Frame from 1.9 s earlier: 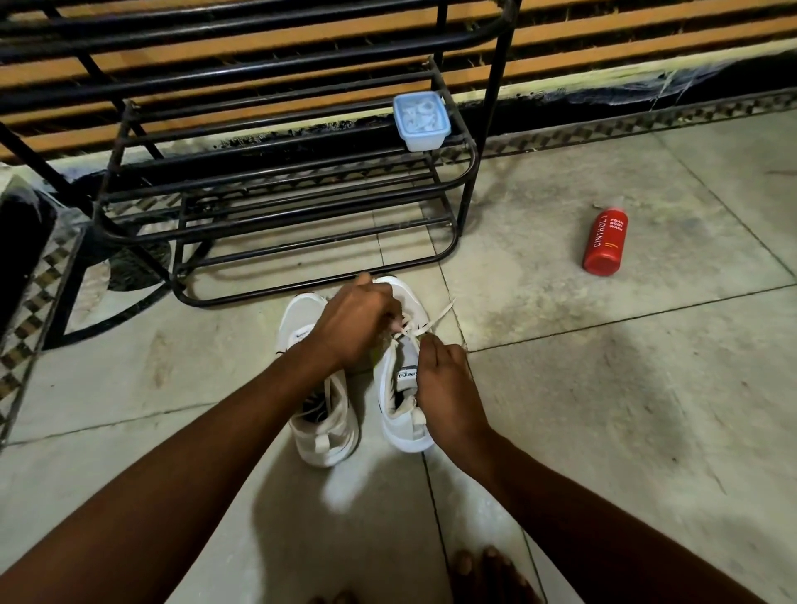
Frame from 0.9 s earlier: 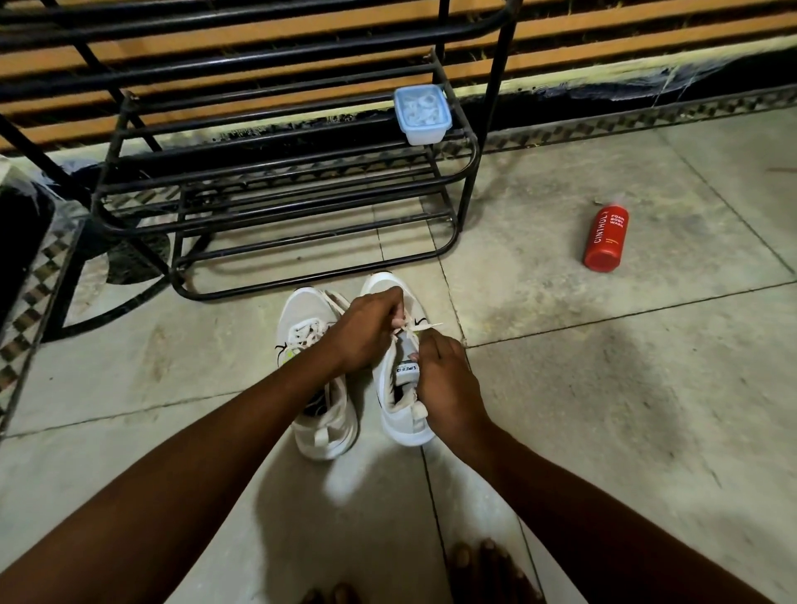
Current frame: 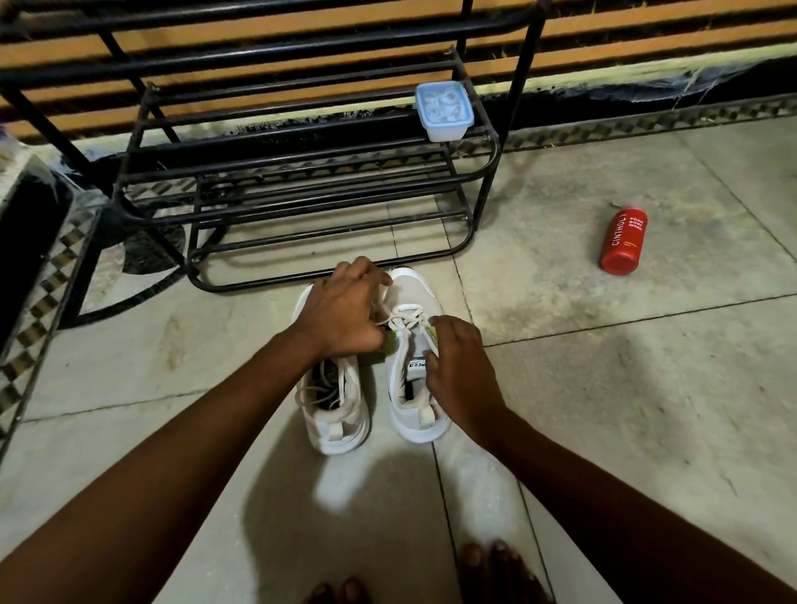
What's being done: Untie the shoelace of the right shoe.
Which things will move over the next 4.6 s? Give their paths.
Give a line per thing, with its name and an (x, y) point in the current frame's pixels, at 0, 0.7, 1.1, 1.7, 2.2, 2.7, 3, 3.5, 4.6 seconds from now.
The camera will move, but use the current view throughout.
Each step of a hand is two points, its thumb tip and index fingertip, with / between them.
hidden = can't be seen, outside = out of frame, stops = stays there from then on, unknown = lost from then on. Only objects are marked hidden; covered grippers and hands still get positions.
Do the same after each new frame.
white shoelace: (401, 318) (410, 318) (413, 317) (418, 315) (435, 310) (439, 309) (438, 321) (432, 318) (450, 312)
left hand: (389, 338)/(391, 286) (417, 387)/(398, 312) stops
right hand: (431, 359)/(432, 324) (430, 316)/(425, 304) (425, 309)/(424, 308) (423, 311)/(427, 317) (458, 273)/(456, 291) (465, 279)/(461, 288) (472, 288)/(476, 295) (459, 291)/(462, 295) (483, 286)/(509, 290)

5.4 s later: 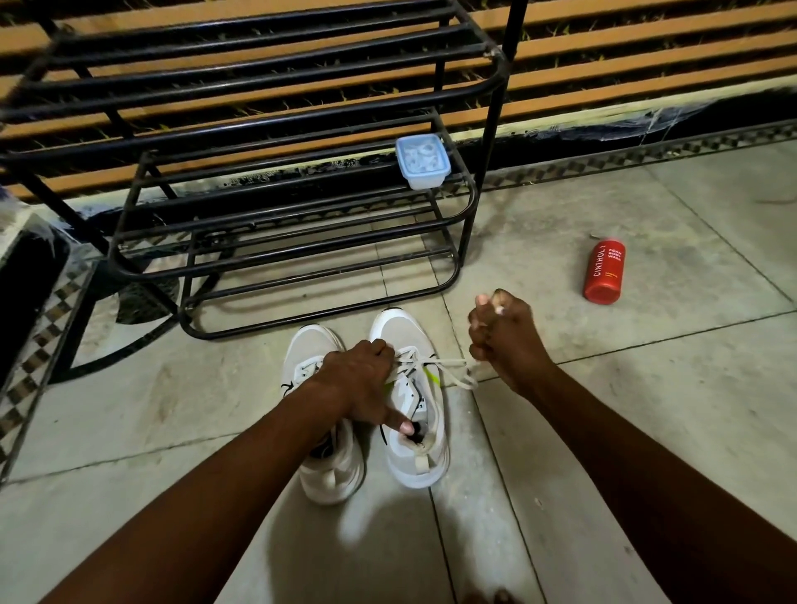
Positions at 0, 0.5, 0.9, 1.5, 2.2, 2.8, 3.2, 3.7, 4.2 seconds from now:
white shoelace: (436, 365) (419, 360) (443, 364) (413, 361) (399, 357) (392, 352) (396, 357) (384, 355) (405, 350)
left hand: (412, 432)/(392, 357) (414, 431)/(392, 357) (416, 427)/(394, 360) (403, 360)/(408, 354) (381, 338)/(378, 339) (373, 313)/(370, 321) (405, 353)/(399, 350) (340, 294)/(342, 301) (375, 334)/(392, 326)
right hand: (475, 298)/(498, 317) (439, 348)/(461, 352) (482, 340)/(498, 332) (423, 408)/(430, 379) (437, 402)/(429, 368) (437, 408)/(431, 370) stops

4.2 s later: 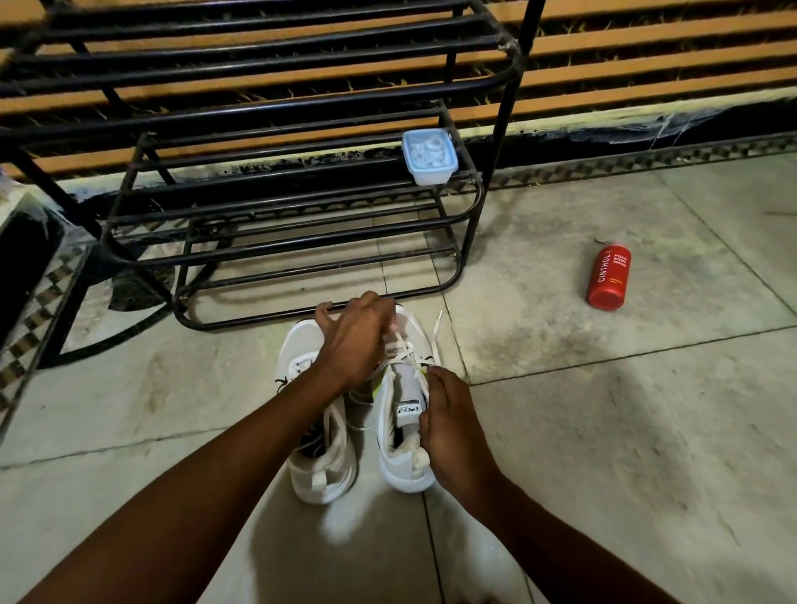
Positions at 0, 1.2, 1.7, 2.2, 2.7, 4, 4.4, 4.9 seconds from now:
white shoelace: (402, 349) (402, 350) (382, 355) (353, 341) (377, 357) (381, 360) (387, 358) (389, 357)
left hand: (373, 331)/(390, 324) (374, 322)/(375, 334) (359, 306)/(366, 313) (313, 256)/(325, 260) (359, 359)/(341, 348) (358, 367)/(366, 355) (384, 389)/(385, 342) (396, 409)/(385, 345)
right hand: (432, 412)/(430, 371) (429, 400)/(425, 370) (431, 404)/(426, 377) (429, 413)/(428, 381) (425, 406)/(426, 375) (408, 355)/(398, 355) (403, 357)/(399, 358) (398, 348)/(403, 355)

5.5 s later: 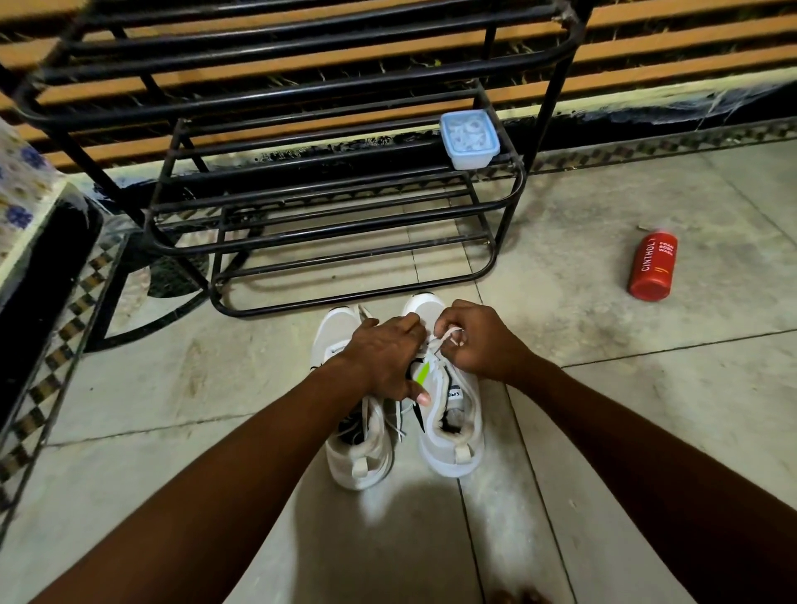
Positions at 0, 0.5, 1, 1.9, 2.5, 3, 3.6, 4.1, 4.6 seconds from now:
white shoelace: (440, 341) (451, 338) (466, 331) (457, 342) (467, 347) (468, 332) (460, 345) (482, 339) (444, 341)
left hand: (430, 401)/(420, 333) (426, 404)/(424, 337) (427, 403)/(425, 336) (426, 403)/(425, 340) (426, 403)/(425, 337) (427, 403)/(424, 337) (427, 403)/(426, 335) (428, 401)/(428, 338) (414, 349)/(415, 332)
right hand: (450, 340)/(440, 333) (472, 313)/(472, 319) (508, 309)/(513, 307) (472, 320)/(471, 319) (476, 297)/(476, 312) (483, 289)/(492, 298) (472, 350)/(484, 352) (485, 333)/(487, 332) (464, 395)/(457, 352)

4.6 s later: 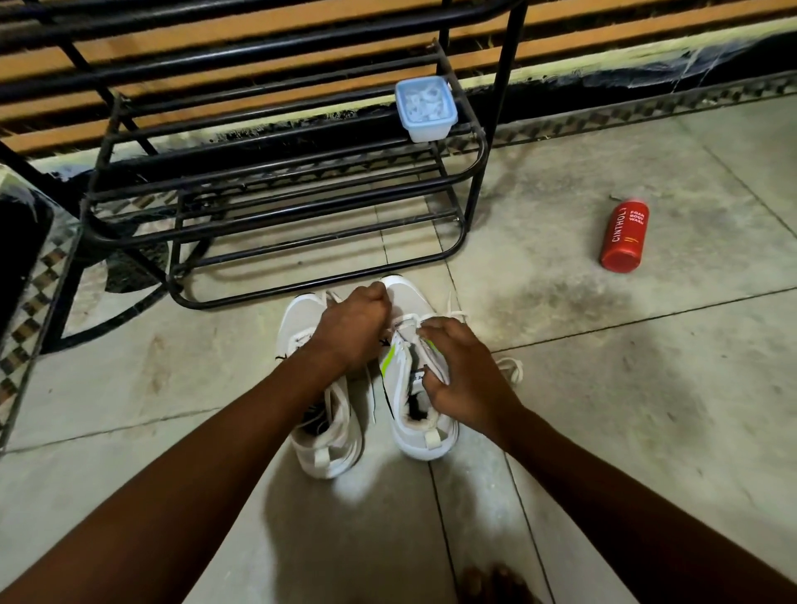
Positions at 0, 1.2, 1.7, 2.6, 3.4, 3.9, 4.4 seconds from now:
white shoelace: (411, 324) (374, 310) (409, 330) (403, 326) (374, 311) (390, 318) (384, 314)
left hand: (381, 334)/(382, 316) (331, 172)/(337, 180) (372, 323)/(376, 320) (383, 296)/(385, 273) (323, 207)/(341, 231) (387, 302)/(380, 308) (367, 282)/(370, 297)
right hand: (431, 378)/(423, 335) (417, 377)/(405, 345) (417, 380)/(407, 349) (419, 380)/(408, 348) (425, 376)/(411, 345) (423, 376)/(409, 345) (429, 373)/(416, 342)

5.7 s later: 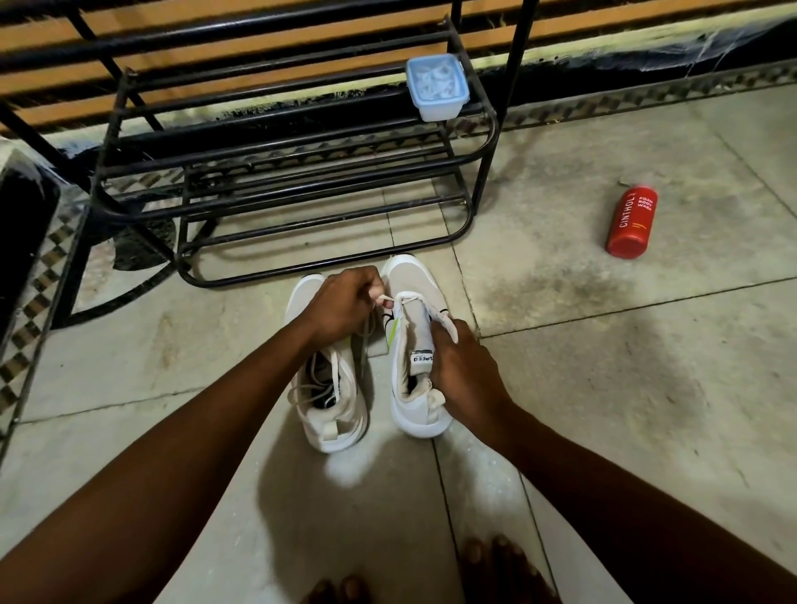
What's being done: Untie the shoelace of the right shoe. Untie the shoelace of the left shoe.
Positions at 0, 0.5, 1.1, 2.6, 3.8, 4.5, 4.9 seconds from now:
white shoelace: (379, 309) (365, 307) (369, 329) (523, 287) (543, 306) stops
left hand: (365, 296)/(376, 303) (376, 260)/(362, 279) (367, 313)/(367, 289) (511, 256)/(513, 256) (523, 342)/(529, 325) (472, 333)/(490, 315) (394, 382)/(393, 347)
right hand: (433, 358)/(431, 318) (433, 356)/(425, 333) (431, 339)/(418, 324) (540, 291)/(537, 288) (553, 331)/(539, 327) (515, 346)/(524, 317) (431, 359)/(434, 330)

